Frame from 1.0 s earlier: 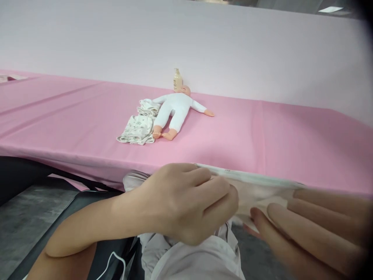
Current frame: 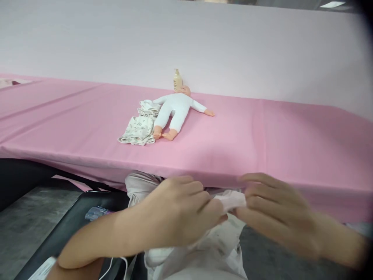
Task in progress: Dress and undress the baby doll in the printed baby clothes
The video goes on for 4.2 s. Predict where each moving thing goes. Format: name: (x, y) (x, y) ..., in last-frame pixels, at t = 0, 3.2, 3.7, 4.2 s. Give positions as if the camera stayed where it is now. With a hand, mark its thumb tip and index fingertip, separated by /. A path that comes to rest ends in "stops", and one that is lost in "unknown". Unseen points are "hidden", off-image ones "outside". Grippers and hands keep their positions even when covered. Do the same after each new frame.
white printed baby shirt: (224, 218) (188, 204) (177, 224) (182, 213)
left hand: (220, 209)/(202, 212) (164, 203)/(165, 196) unknown
right hand: (240, 210)/(236, 215) (229, 196)/(223, 192) (191, 239)/(187, 211) (189, 246)/(184, 211)

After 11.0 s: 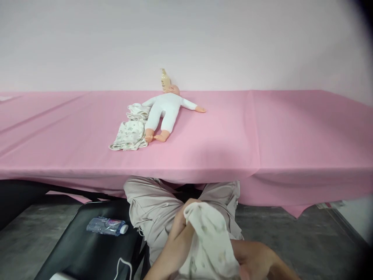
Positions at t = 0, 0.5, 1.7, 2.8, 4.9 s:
white printed baby shirt: hidden (210, 225) (202, 208) (214, 230) (126, 136)

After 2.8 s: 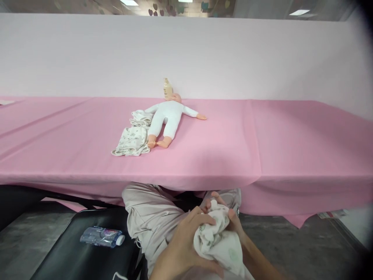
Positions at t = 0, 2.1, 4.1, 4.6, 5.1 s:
white printed baby shirt: (219, 240) (129, 141) hidden (138, 143) (137, 143)
left hand: (223, 278)/(210, 225) (132, 144)/(133, 141) unknown
right hand: (230, 212)/(209, 204) (129, 138)/(129, 135) (132, 124)/(130, 118) (138, 126)/(132, 122) (142, 134)/(138, 122)

